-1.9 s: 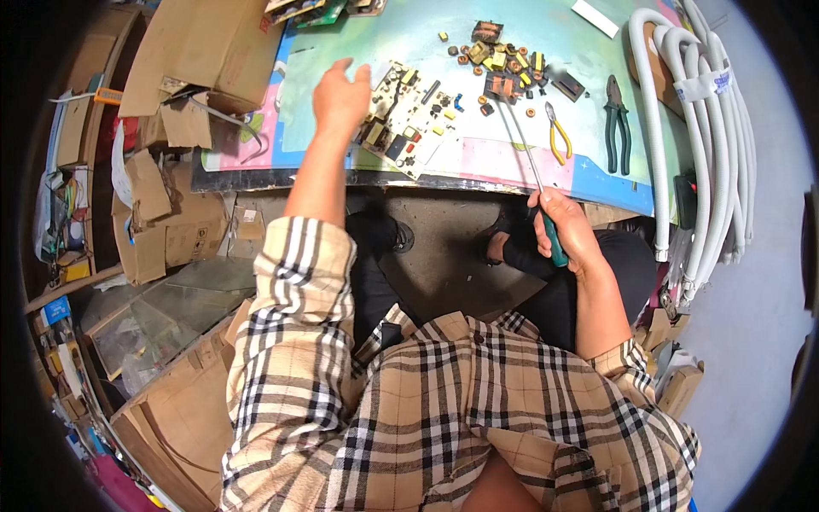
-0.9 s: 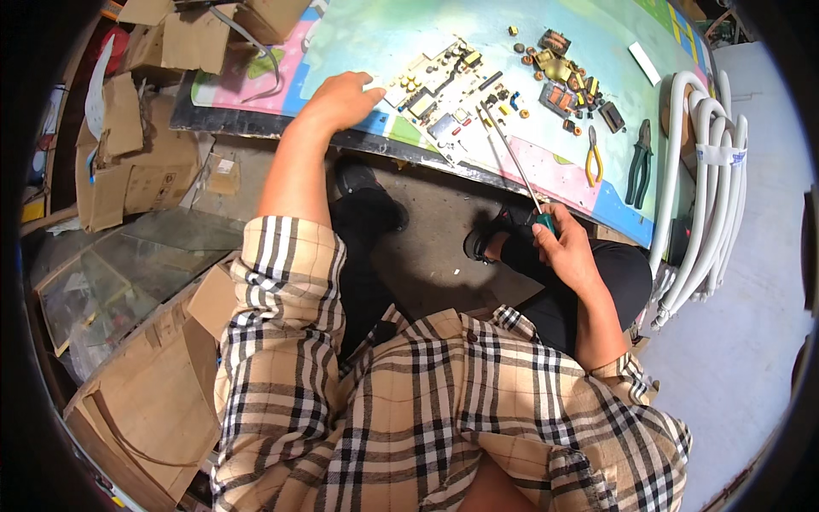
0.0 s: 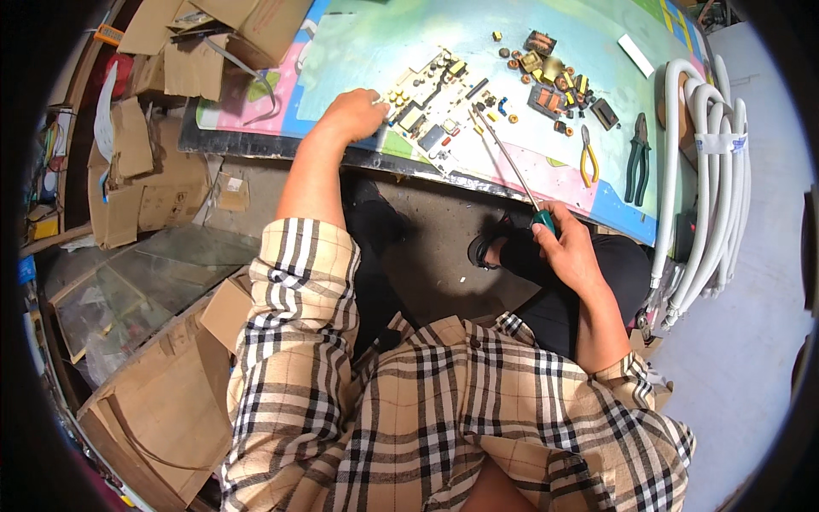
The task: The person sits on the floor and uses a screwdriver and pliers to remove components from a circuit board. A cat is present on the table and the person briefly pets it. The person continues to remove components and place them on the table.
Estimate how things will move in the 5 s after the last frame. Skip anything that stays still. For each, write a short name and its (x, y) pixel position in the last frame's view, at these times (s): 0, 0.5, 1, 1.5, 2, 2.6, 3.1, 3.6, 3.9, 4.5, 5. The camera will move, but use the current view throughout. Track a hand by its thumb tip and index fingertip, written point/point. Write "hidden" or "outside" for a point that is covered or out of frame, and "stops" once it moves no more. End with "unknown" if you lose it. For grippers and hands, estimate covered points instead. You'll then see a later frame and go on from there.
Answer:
cream circuit board: (436, 109) (443, 106) (447, 104) (457, 110) (467, 114) (468, 73) (468, 70) (466, 59) (468, 56) (464, 63) (474, 70)
green-handled screwdriver: (520, 179) (519, 182) (514, 182) (519, 187) (528, 189) (533, 185) (543, 147) (522, 144) (518, 129) (526, 132) (551, 142)
left hand: (387, 107)/(375, 99) (420, 127)/(400, 112) (416, 122)/(400, 106) (419, 123)/(404, 115) (425, 122)/(405, 112) (414, 84)/(414, 64) (404, 74)/(395, 53) (426, 114)/(387, 55) (417, 112)/(396, 67) (420, 126)/(395, 66) (437, 134)/(408, 71)
right hand: (537, 229)/(540, 213) (534, 230)/(539, 215) (532, 231)/(532, 217) (538, 233)/(534, 219) (546, 235)/(542, 221) (549, 235)/(546, 215) (563, 179)/(569, 169) (550, 168)/(536, 166) (545, 145)/(524, 140) (549, 142)/(529, 144) (566, 135)/(545, 156)

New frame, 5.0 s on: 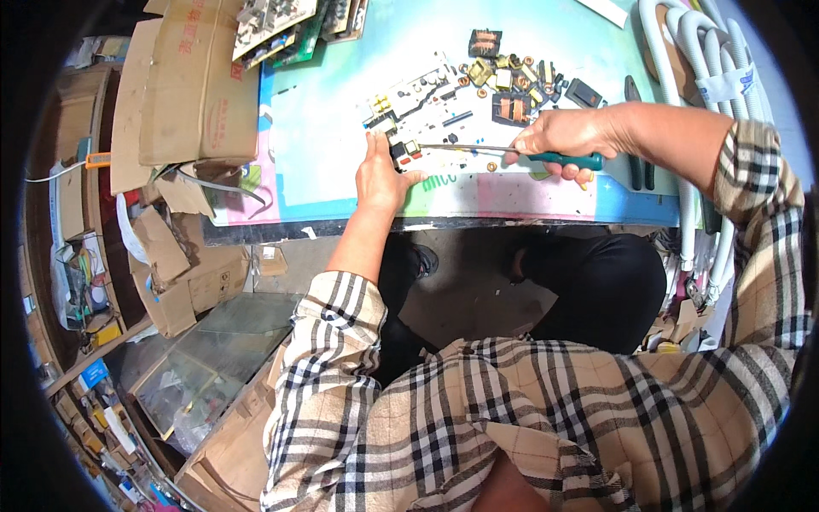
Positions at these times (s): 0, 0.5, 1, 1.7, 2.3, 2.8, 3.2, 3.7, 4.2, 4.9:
cream circuit board: (418, 115) (422, 112) (419, 116) (417, 111) (404, 119) (404, 119) (400, 118) (370, 120) (382, 163) (383, 163)
green-handled screwdriver: (509, 152) (505, 155) (493, 153) (526, 125) (554, 88) (545, 94) (538, 91) (529, 107) (517, 139) (491, 215)
left hand: (423, 177)/(377, 132) (431, 170)/(383, 126) (433, 171)/(382, 130) (423, 134)/(388, 119) (448, 118)/(435, 119) (447, 127)/(423, 129) (452, 111)/(410, 101) (391, 147)/(362, 124) (406, 190)/(393, 155) (410, 189)/(344, 142)
right hand: (519, 140)/(512, 166) (528, 160)/(521, 157) (517, 159)/(519, 155) (544, 141)/(545, 141) (566, 121)/(555, 120) (560, 131)/(550, 129) (553, 132)/(547, 129) (550, 146)/(547, 137) (543, 179)/(544, 161) (520, 247)/(513, 241)

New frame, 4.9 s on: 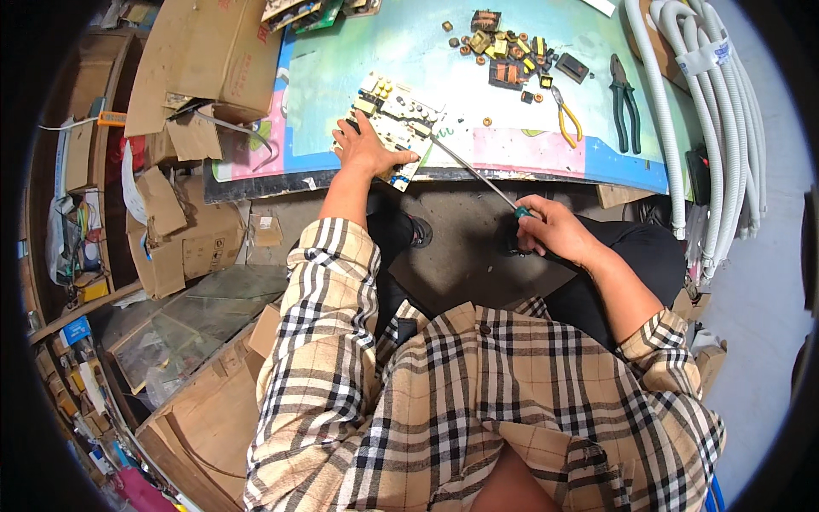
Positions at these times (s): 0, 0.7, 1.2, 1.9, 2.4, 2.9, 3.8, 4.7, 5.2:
green-handled screwdriver: (493, 187) (488, 189) (481, 193) (478, 189) (474, 194) (472, 194) (474, 174) (502, 148) (507, 162)
left hand: (414, 160)/(354, 110) (416, 165)/(360, 110) (414, 160)/(358, 109) (423, 153)/(369, 103) (424, 156)/(366, 106) (422, 157)/(365, 108) (426, 159)/(366, 108) (431, 152)/(373, 105) unknown
right hand: (520, 220)/(514, 216) (513, 214)/(502, 195) (506, 232)/(495, 205) (503, 228)/(496, 206) (493, 231)/(490, 209) (491, 233)/(488, 212) (485, 193)/(484, 173) (516, 163)/(516, 151) (529, 174)/(530, 184)

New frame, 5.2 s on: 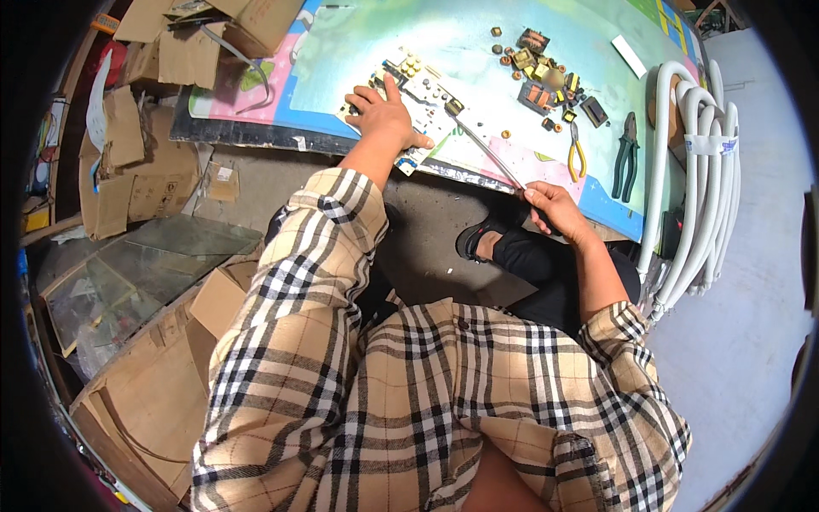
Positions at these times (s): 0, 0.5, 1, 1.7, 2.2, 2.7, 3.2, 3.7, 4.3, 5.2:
green-handled screwdriver: (507, 173) (523, 112) (546, 113) (544, 107) (514, 125) (499, 135) (519, 143) (521, 143) (528, 145) (509, 146)
small yellow and black transformer: (454, 108) (419, 99) hidden hidden (528, 113) stops
right hand: (526, 190)/(522, 200) (540, 120)/(554, 126) (557, 139)/(551, 146) (563, 146)/(558, 149) (538, 153)/(537, 153) (528, 166)/(542, 165) (544, 170)/(559, 174) (549, 176)/(563, 178) (553, 173)/(566, 176) (540, 173)/(549, 173)

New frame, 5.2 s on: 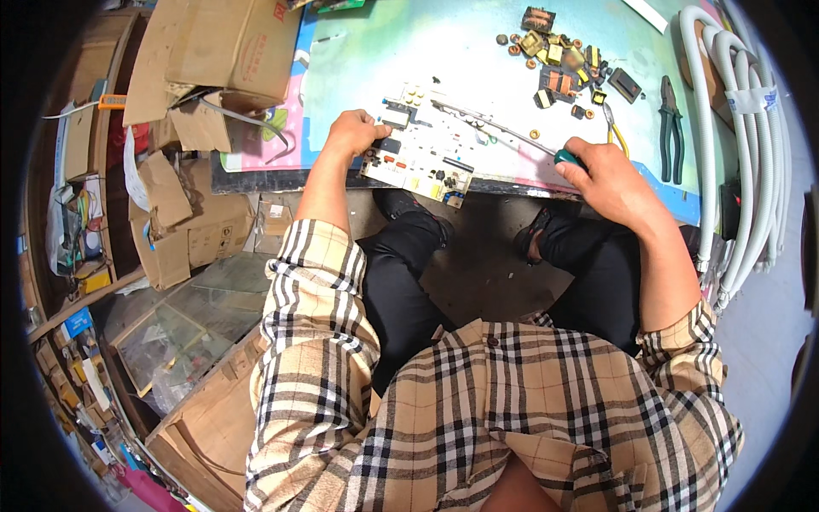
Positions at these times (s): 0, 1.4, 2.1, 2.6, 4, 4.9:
cream circuit board: (421, 143) (423, 144) (434, 139) (441, 136) (446, 139) (450, 136)
green-handled screwdriver: (527, 141) (533, 119) (528, 137) stops
green-handled pliers: (671, 125) (671, 125) (666, 114) (668, 123) (484, 77) (478, 74)
left hand: (390, 129)/(376, 130) (389, 121)/(371, 124) (427, 141)/(385, 103) (444, 146)/(391, 95) (463, 140)/(418, 79) (473, 137)/(431, 79)
right hand: (564, 165)/(575, 161) (559, 150)/(572, 146) (649, 125)/(675, 126) (663, 114)/(667, 131) (531, 73)/(530, 62) (519, 47)/(526, 47)

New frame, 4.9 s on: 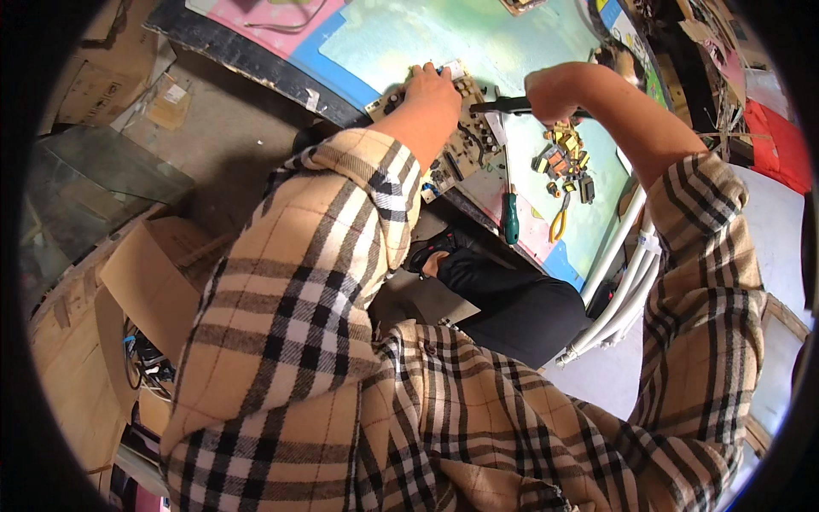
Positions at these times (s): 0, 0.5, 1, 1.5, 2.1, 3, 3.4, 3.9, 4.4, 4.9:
cream circuit board: (450, 131) (454, 132) (457, 133) (454, 134) (532, 149) stops
green-handled pliers: (514, 106) (520, 136) (569, 194) (591, 238) (581, 207) (585, 216) (584, 210) (569, 193) (512, 171) (501, 177)
right hand: (552, 115)/(551, 117) (548, 167)/(537, 169) (561, 245)/(555, 245) (567, 290)/(558, 291) (522, 255)/(522, 253) (520, 263)/(501, 239) (513, 256)/(497, 229) (502, 229)/(504, 201) (467, 192)/(460, 196) (457, 196)/(446, 204)

